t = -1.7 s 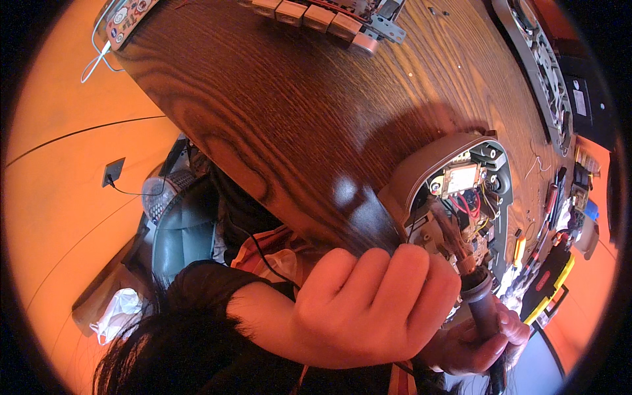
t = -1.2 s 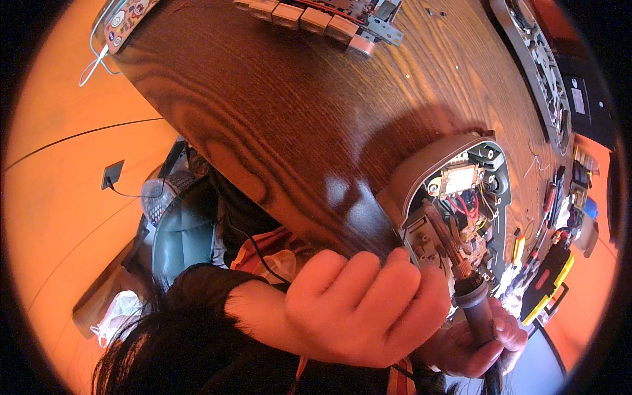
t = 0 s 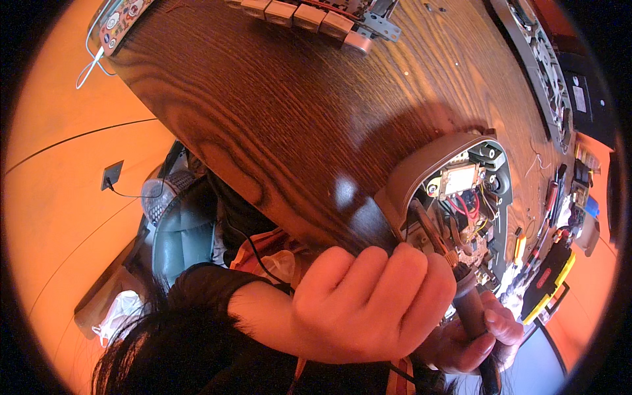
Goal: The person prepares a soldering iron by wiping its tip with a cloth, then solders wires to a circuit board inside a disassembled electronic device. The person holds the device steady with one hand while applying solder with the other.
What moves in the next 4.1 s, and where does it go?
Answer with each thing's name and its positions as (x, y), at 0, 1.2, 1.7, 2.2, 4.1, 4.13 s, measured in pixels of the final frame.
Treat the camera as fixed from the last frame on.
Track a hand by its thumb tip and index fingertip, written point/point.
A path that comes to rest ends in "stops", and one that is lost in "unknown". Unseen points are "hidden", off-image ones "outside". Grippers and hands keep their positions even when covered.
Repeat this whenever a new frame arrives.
soldering iron with grey and black handle: (467, 298) (457, 301) (458, 299) (457, 288) (494, 236) (496, 234)
left hand: (413, 272)/(415, 265) (405, 245)/(411, 255) (386, 258)/(393, 263) (363, 237)/(358, 220) (237, 241)/(214, 228) (238, 242)/(215, 228)
right hand: (491, 339)/(490, 310) (486, 342)/(482, 322) (478, 337)/(484, 317) (461, 327)/(482, 313) (514, 237)/(516, 218) (518, 233)/(518, 214)

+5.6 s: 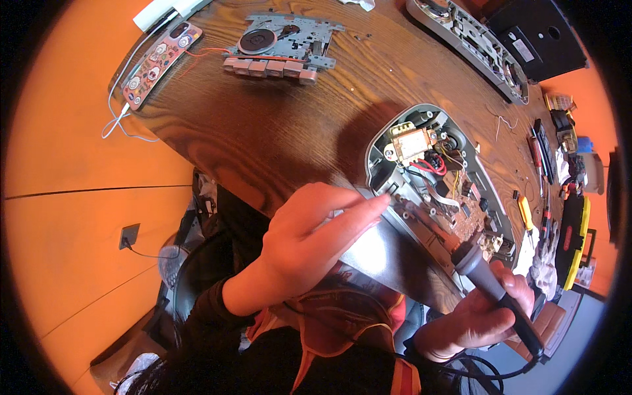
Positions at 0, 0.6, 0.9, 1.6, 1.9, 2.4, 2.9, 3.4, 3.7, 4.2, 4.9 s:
soldering iron with grey and black handle: (477, 271) (473, 275) (468, 275) (468, 277) (471, 277) (471, 276) (470, 273) (471, 275) (471, 277) (464, 257) (454, 248)
thin black wire: hidden (370, 205) (364, 200) (381, 197) (382, 197) (384, 196) (385, 196) (378, 204) (377, 210) (375, 209) (375, 200)
left hand: (361, 225)/(382, 194) (375, 271)/(375, 236) (363, 261)/(380, 227) (366, 236)/(380, 224) (370, 234)/(382, 227) (385, 236)/(391, 222) (377, 240)/(384, 222) (369, 225)/(383, 215) (358, 241)/(376, 213) (359, 243)/(375, 213) (359, 236)/(370, 209)
right hand: (500, 343)/(506, 281) (501, 333)/(508, 279) (488, 342)/(500, 280) (485, 342)/(501, 284) (487, 344)/(503, 282) (486, 345)/(505, 283) (491, 341)/(499, 281) (487, 343)/(506, 281) (482, 347)/(505, 284) (487, 330)/(502, 272) (491, 307)/(496, 257)

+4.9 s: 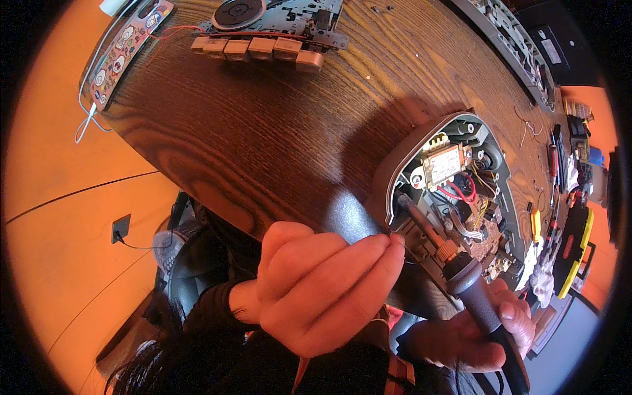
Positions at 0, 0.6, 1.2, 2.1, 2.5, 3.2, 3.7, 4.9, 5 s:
soldering iron with grey and black handle: (470, 286) (472, 291) (480, 296) (469, 281) (467, 275) (482, 280) (488, 295) (497, 261) (518, 267)
thin black wire: (391, 232) (391, 230) (387, 219) (394, 234) (404, 236) (424, 258) (427, 259) (400, 262) (395, 256)
left hand: (368, 271)/(386, 247) (370, 267)/(389, 244) (358, 253)/(380, 230) (370, 249)/(393, 244) (383, 261)/(405, 247) (396, 280)/(404, 240) (392, 277)/(402, 240) (375, 263)/(381, 258) (367, 260)/(366, 255)
right hand: (494, 362)/(510, 299) (493, 368)/(514, 302) (487, 375)/(516, 309) (468, 375)/(505, 304) (481, 363)/(496, 296) (497, 373)/(517, 297) (500, 367)/(526, 308) (465, 317)/(489, 284) (469, 330)/(499, 289)

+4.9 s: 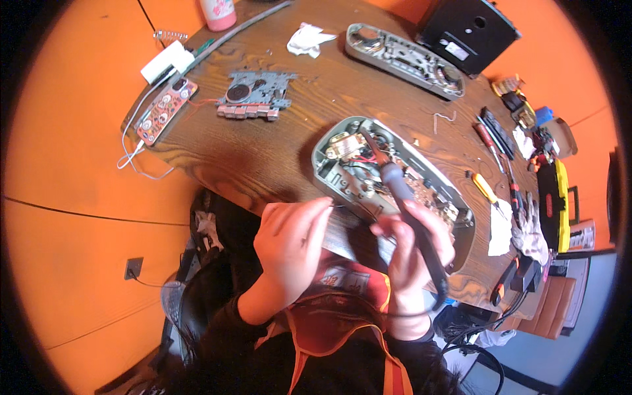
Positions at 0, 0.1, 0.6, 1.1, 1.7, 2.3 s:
soldering iron with grey and black handle: (394, 180) (401, 170) (448, 176) (417, 159) (404, 155) (418, 174)
thin black wire: (338, 206) (334, 205) (332, 212) (334, 213) (338, 216) (340, 225)
left hand: (324, 212)/(322, 201) (318, 211)/(314, 204) (317, 221)/(314, 216) (318, 220)/(314, 213) (327, 223)/(323, 218) (331, 231)/(329, 225)
right hand: (395, 227)/(405, 201) (400, 232)/(405, 194) (425, 217)/(437, 184) (430, 209)/(401, 168) (418, 226)/(393, 167) (404, 247)/(401, 173)

